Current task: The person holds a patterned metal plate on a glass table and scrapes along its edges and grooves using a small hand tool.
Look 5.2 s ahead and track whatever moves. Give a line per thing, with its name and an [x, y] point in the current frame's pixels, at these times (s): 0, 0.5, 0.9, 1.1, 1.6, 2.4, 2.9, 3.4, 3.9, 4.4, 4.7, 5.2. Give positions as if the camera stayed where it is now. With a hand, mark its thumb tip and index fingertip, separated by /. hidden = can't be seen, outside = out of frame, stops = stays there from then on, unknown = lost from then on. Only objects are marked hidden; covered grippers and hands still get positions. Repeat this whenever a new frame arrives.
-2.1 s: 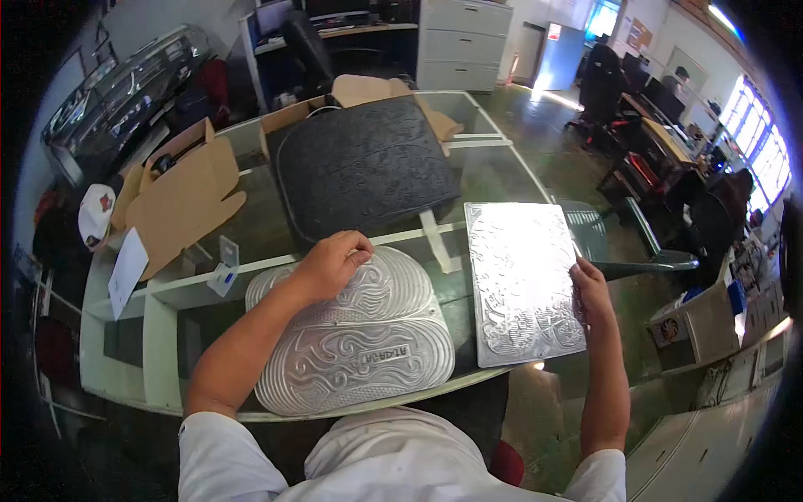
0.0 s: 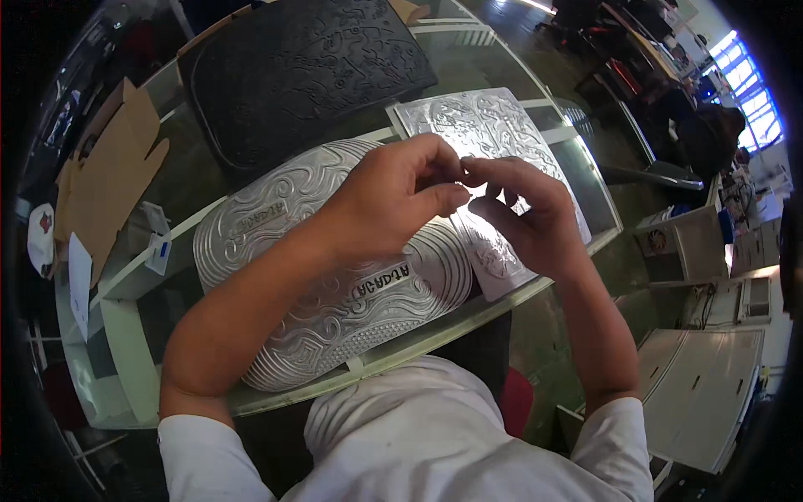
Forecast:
rounded metal plate with swirl pattern: [333, 261] [336, 260] [328, 269] [324, 273] [325, 282] [318, 265] [316, 266] [331, 262] [330, 263] [329, 264] [329, 264] [331, 273]
small thin scraping tool: [465, 173] [544, 234] [498, 282] [476, 301] [451, 298] [475, 249] [445, 262] [448, 277] [443, 274] [440, 275] [445, 266] [453, 267]
left hand: [455, 199]/[447, 184] [375, 267]/[392, 203] unknown
right hand: [482, 201]/[473, 158] [543, 241]/[546, 229] [505, 300]/[505, 285] [479, 310]/[485, 295] [460, 312]/[465, 296] [484, 251]/[489, 236] [457, 269]/[451, 255] [458, 285]/[455, 274] [454, 280]/[451, 269] [452, 280]/[449, 270] [457, 272]/[453, 261] [462, 274]/[464, 269]

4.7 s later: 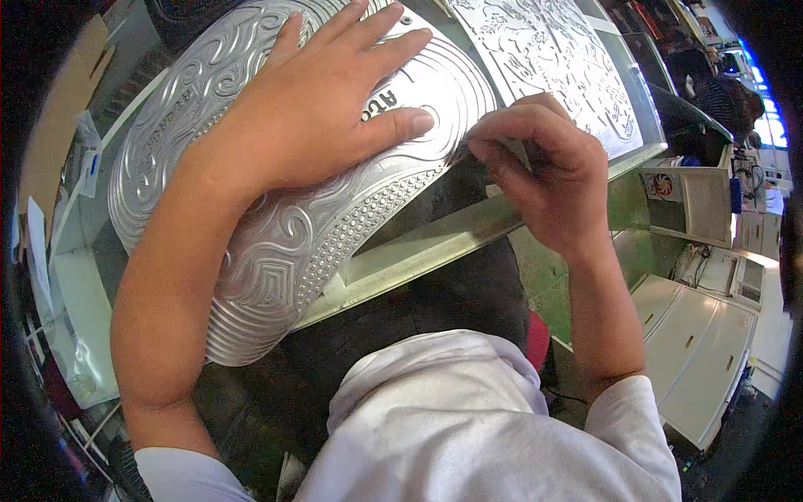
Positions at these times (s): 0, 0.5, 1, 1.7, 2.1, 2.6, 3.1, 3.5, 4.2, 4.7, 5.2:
small thin scraping tool: [465, 141] [478, 140] [480, 154] [489, 128] [481, 150] [483, 132] [475, 152] [482, 127] [478, 145] [484, 132] [479, 131]
right hand: [482, 151]/[480, 132] [491, 154]/[498, 142] [490, 162]/[503, 153] [489, 147]/[504, 134] [489, 157]/[501, 147] [485, 143]/[502, 132] [484, 153]/[497, 145] [484, 143]/[497, 125] [483, 155]/[496, 141] [487, 142]/[502, 129] [484, 142]/[497, 128]

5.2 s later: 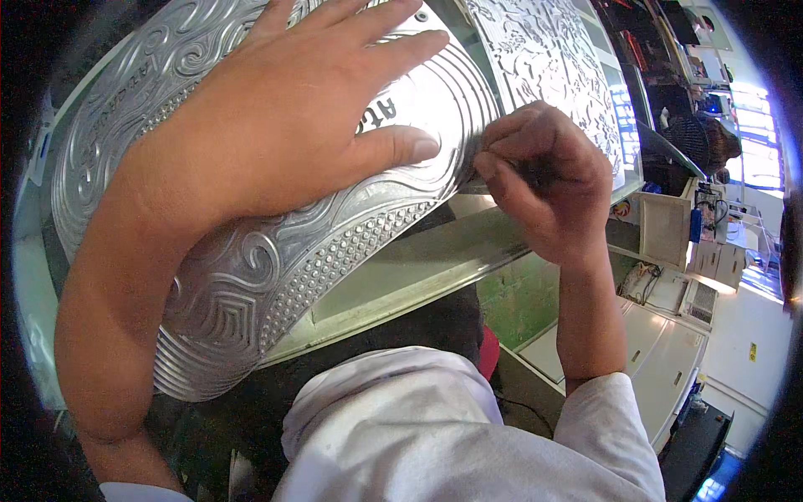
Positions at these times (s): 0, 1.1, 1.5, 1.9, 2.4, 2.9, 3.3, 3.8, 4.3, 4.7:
rounded metal plate with swirl pattern: hidden hidden [263, 143] [264, 147] [266, 151] [263, 152] [260, 152] [257, 152] [253, 153] [250, 154]
small thin scraping tool: [476, 154] [476, 146] [476, 156] [464, 178] [474, 165] [515, 113] [474, 141] [486, 177] [484, 173] [488, 143]
right hand: [478, 167]/[496, 155] [480, 155]/[497, 141] [483, 168]/[495, 154] [473, 190]/[489, 181] [476, 179]/[494, 167] [524, 118]/[533, 110] [484, 152]/[496, 135] [488, 184]/[503, 170] [488, 182]/[500, 169] [488, 155]/[502, 141]

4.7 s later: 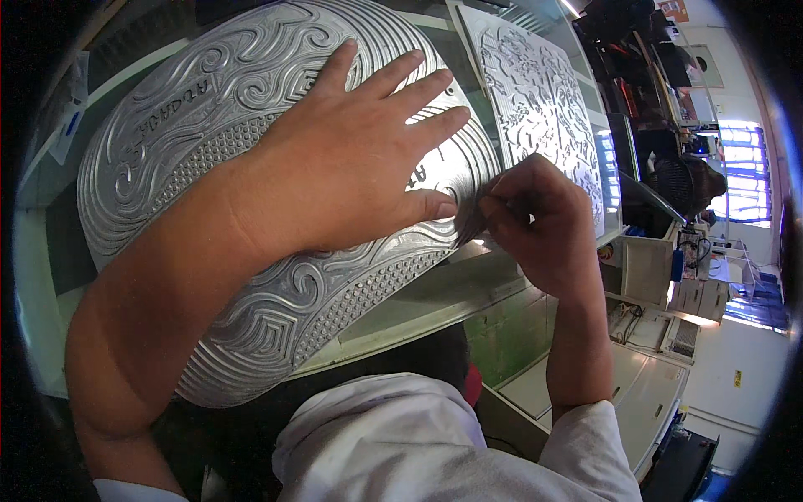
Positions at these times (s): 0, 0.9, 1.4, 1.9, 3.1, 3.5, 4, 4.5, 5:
rounded metal plate with swirl pattern: [276, 188] [266, 171] stops
small thin scraping tool: [481, 198] [493, 228] [473, 237] [465, 233] [558, 228] [568, 227] [631, 249] [617, 270] [573, 249]
left hand: [431, 202]/[455, 106] [388, 210]/[411, 111] [382, 218]/[395, 119] unknown
right hand: [480, 209]/[492, 197] [484, 236]/[505, 244] [464, 243]/[491, 246] [458, 240]/[486, 243] [568, 235]/[561, 235] [590, 234]/[581, 236] [632, 262]/[639, 255] [621, 278]/[626, 269] [578, 259]/[588, 250]

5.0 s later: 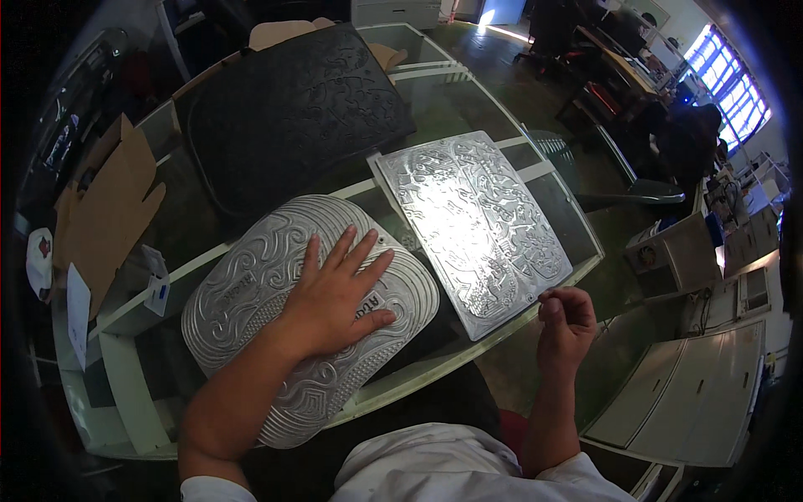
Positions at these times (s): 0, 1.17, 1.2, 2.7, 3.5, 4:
small thin scraping tool: [541, 299] [561, 270] [564, 268] [545, 272] [543, 258] [549, 254]
right hand: [548, 305]/[556, 293] [559, 280]/[567, 274] [562, 278]/[569, 273] [543, 280]/[554, 276] [546, 270]/[548, 260] [550, 258]/[557, 243]

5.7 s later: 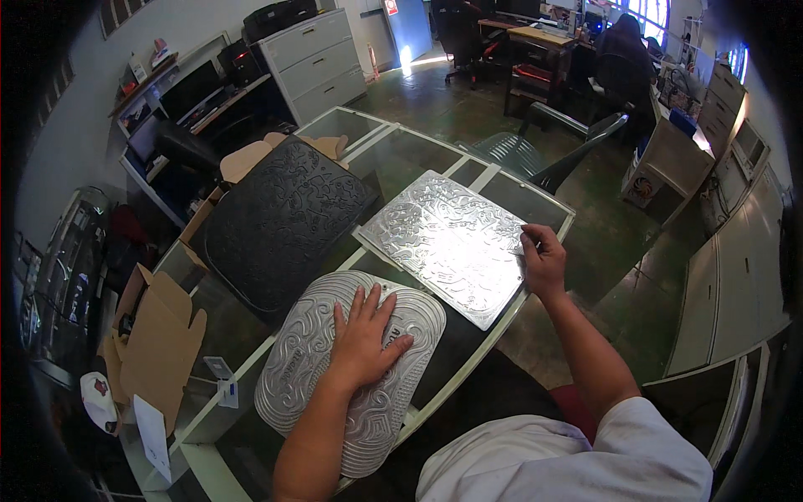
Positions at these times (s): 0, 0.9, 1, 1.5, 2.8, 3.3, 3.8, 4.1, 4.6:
small thin scraping tool: [522, 230] [524, 229] [524, 230] [525, 231] [528, 232] [532, 233] [558, 254] [524, 274] [459, 314]
right hand: [524, 238]/[524, 228] [524, 238]/[525, 229] [525, 238]/[525, 229] [525, 239]/[525, 230] [528, 239]/[528, 231] [535, 237]/[534, 230] [563, 257]/[562, 249] [526, 277]/[527, 269] [469, 319]/[463, 308]

